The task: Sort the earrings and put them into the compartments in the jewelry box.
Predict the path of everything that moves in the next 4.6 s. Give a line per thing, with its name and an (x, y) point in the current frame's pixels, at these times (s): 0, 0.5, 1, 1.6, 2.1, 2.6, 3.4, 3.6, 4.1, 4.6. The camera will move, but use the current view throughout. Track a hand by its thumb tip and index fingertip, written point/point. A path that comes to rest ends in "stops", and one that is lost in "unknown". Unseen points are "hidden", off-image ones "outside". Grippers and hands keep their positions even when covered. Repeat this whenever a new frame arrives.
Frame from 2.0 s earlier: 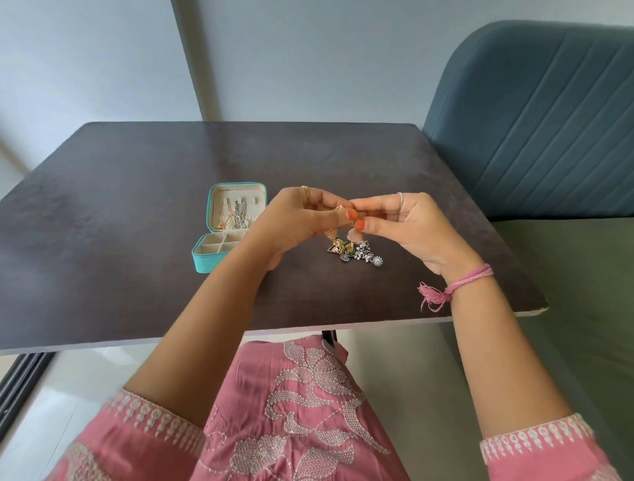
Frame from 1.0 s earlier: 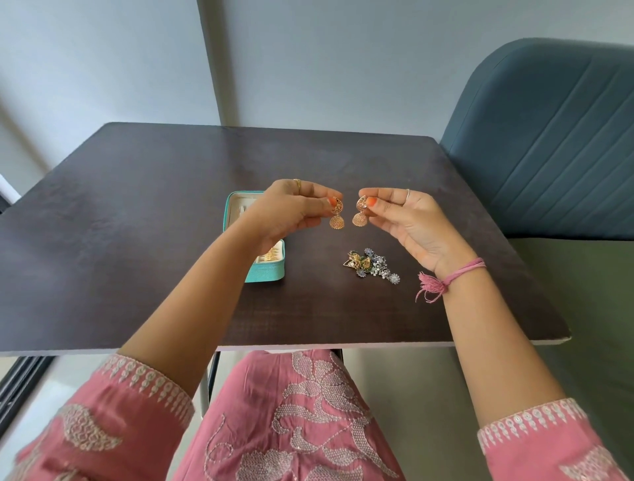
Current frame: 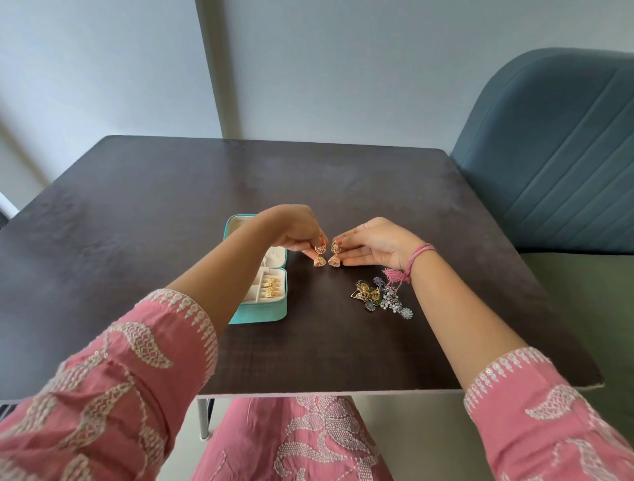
green and gold earring: (363, 290) (363, 290) (363, 290) (363, 290) (363, 290) (363, 290) hidden hidden hidden (388, 279)
green and gold earring: (373, 294) (373, 294) (373, 294) (373, 294) (373, 294) (380, 295) (411, 267) (405, 272) (415, 265) (403, 266)
left hand: (316, 243)/(325, 247) (318, 243)/(319, 244) (319, 232)/(314, 236) (358, 258)/(360, 264) (355, 280)/(354, 278) (356, 282)/(364, 287) (381, 290)/(364, 296) (371, 289)/(366, 295) (377, 280)/(376, 283) (384, 273)/(385, 279)
right hand: (340, 245)/(334, 244) (335, 248)/(331, 246) (343, 239)/(339, 240) (388, 252)/(382, 247) (376, 291)/(365, 277) (385, 299)/(382, 294) (415, 267)/(410, 256) (410, 269)/(408, 261) (418, 263)/(415, 251) (411, 262)/(407, 251)

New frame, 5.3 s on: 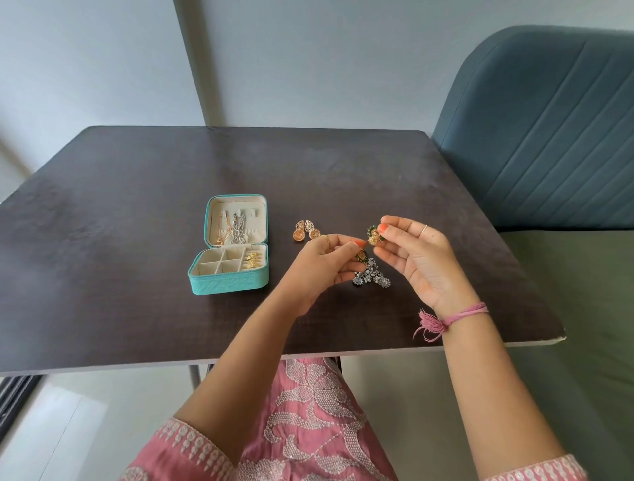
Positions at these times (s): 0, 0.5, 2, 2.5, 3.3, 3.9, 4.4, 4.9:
green and gold earring: (361, 256) (369, 242) (360, 228) (346, 221) (340, 221) (338, 230) stops
green and gold earring: (374, 235) (375, 235) (380, 243) (371, 239) (358, 220) (350, 230) stops
left hand: (359, 241)/(367, 245) (369, 241)/(369, 242) (362, 235)/(358, 216) (346, 221)/(351, 208) (340, 217)/(343, 212) (336, 223)/(344, 224) unknown
right hand: (381, 229)/(382, 220) (382, 235)/(384, 226) (386, 241)/(380, 227) (377, 233)/(371, 220) (364, 213)/(355, 206) (350, 222)/(347, 218) stops

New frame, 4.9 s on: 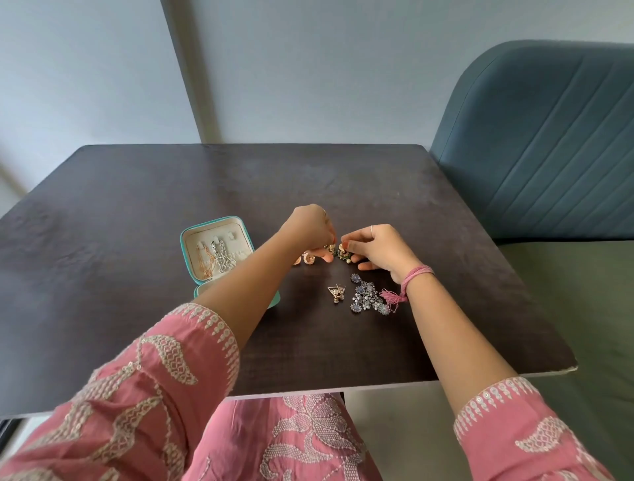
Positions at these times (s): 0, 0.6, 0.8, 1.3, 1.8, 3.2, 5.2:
small triangular earring: (334, 293) (334, 293) (334, 293) (334, 297) hidden (297, 253) (293, 232)
small triangular earring: (340, 294) (340, 294) (340, 294) (339, 296) (346, 282) hidden (301, 233)
left hand: (327, 242)/(328, 239) (318, 281)/(326, 273) (326, 293)/(324, 285) (339, 299)/(330, 291) (324, 287)/(329, 290) (309, 236)/(307, 249) (284, 216)/(286, 213)
right hand: (344, 243)/(342, 241) (349, 274)/(337, 268) (339, 289)/(326, 279) (342, 296)/(337, 291) (353, 282)/(341, 277) (347, 259)/(335, 247) (317, 219)/(309, 213)

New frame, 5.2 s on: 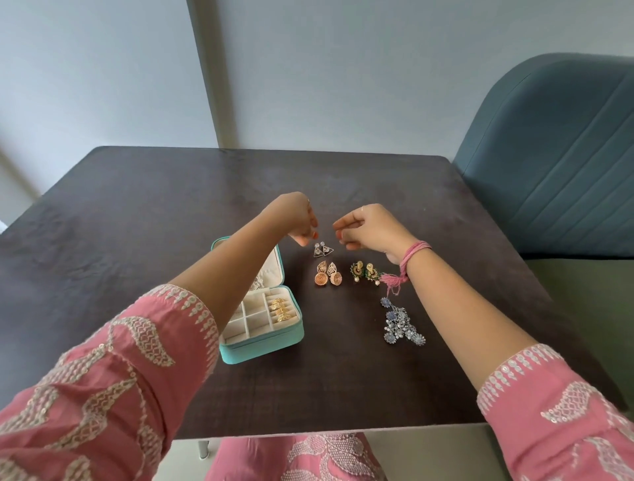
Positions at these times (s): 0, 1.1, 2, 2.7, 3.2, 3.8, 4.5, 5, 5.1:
silver dangling earring: (390, 310) hidden (413, 301) (429, 305) (422, 317) (427, 305) (366, 249) (354, 241) (358, 243)
silver dangling earring: (400, 319) hidden (430, 297) (441, 297) (436, 309) (441, 300) (401, 247) (370, 234) (374, 235)
left hand: (310, 232)/(311, 228) (377, 289)/(383, 290) (416, 284)/(419, 282) (431, 280)/(439, 278) (436, 282)/(435, 283) (432, 268)/(439, 262) (372, 229)/(375, 220) (357, 223)/(359, 218) (357, 224)/(359, 219)
right hand: (344, 236)/(336, 230) (396, 306)/(385, 297) (441, 282)/(456, 280) (446, 281)/(444, 268) (440, 293)/(434, 285) (445, 282)/(444, 268) (406, 223)/(405, 216) (374, 217)/(373, 211) (371, 219)/(370, 213)

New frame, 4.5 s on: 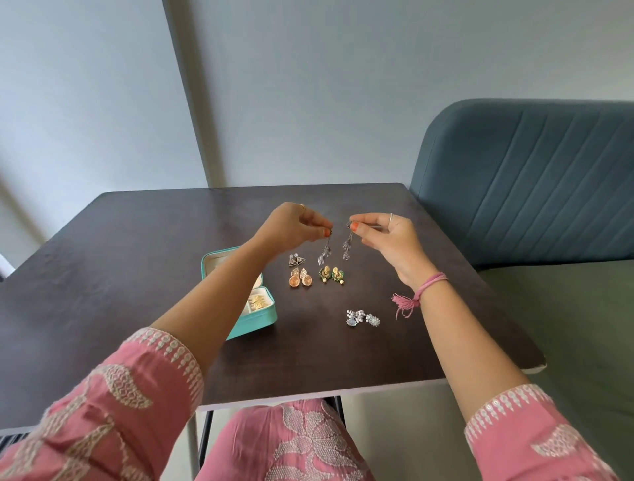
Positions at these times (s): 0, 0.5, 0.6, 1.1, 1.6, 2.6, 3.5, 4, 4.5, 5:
silver dangling earring: (349, 243) (330, 240) (334, 241) (332, 252) stops
silver beaded chain earring: (353, 318) (353, 318) (353, 318) (353, 318) (353, 318) (354, 318) (367, 320) (348, 307) (331, 287) (316, 297)
silver beaded chain earring: (369, 318) (369, 318) (369, 318) (369, 318) (369, 318) (371, 318) (388, 311) (388, 293) (376, 279) (360, 283)
left hand: (327, 232)/(330, 226) (320, 233)/(322, 229) (321, 234)/(323, 230) (324, 243)/(324, 242) (316, 242)/(317, 242) (355, 326)/(351, 310) (357, 313)/(353, 316) (347, 289)/(341, 290) (332, 273)/(336, 262) (320, 273)/(319, 267)
right hand: (352, 225)/(351, 220) (333, 227)/(331, 222) (331, 229)/(330, 224) (331, 240)/(329, 237) (330, 246)/(330, 244) (373, 325)/(376, 314) (394, 305)/(392, 295) (389, 277)/(386, 265) (377, 255)/(372, 250) (362, 258)/(359, 252)

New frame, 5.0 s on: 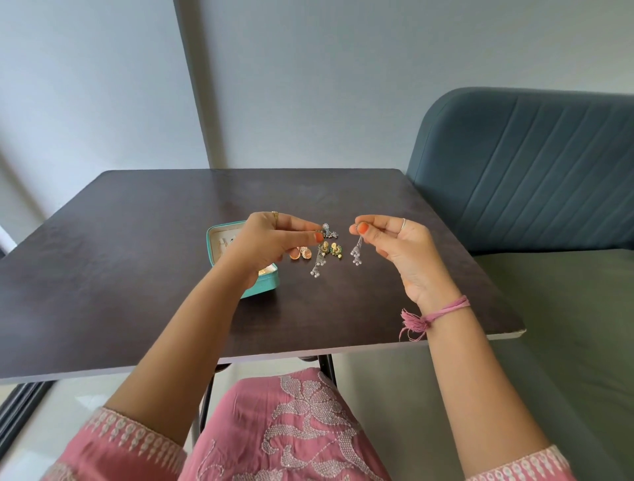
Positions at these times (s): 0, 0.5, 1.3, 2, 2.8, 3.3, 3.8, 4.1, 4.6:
turquoise jewelry box: (241, 262) (241, 262) (241, 262) (241, 262) (240, 257) (232, 253) (235, 248) stops
silver beaded chain earring: (318, 258) (313, 262) (303, 273) stops
silver beaded chain earring: (358, 247) (335, 256) (313, 275) stops
left hand: (322, 237)/(320, 232) (307, 243)/(309, 240) (298, 261)/(298, 258) (225, 235)/(228, 228) (222, 252)/(222, 242) (219, 243)/(214, 236) (248, 228)/(251, 215) (272, 220)/(277, 215) (295, 242)/(291, 245)
right hand: (360, 225)/(358, 219) (342, 241)/(335, 231) (309, 262)/(307, 257) (320, 254)/(315, 243) (266, 296)/(269, 278) (256, 290)/(260, 272) (257, 280)/(259, 261) (297, 247)/(292, 240) (299, 242)/(303, 242)

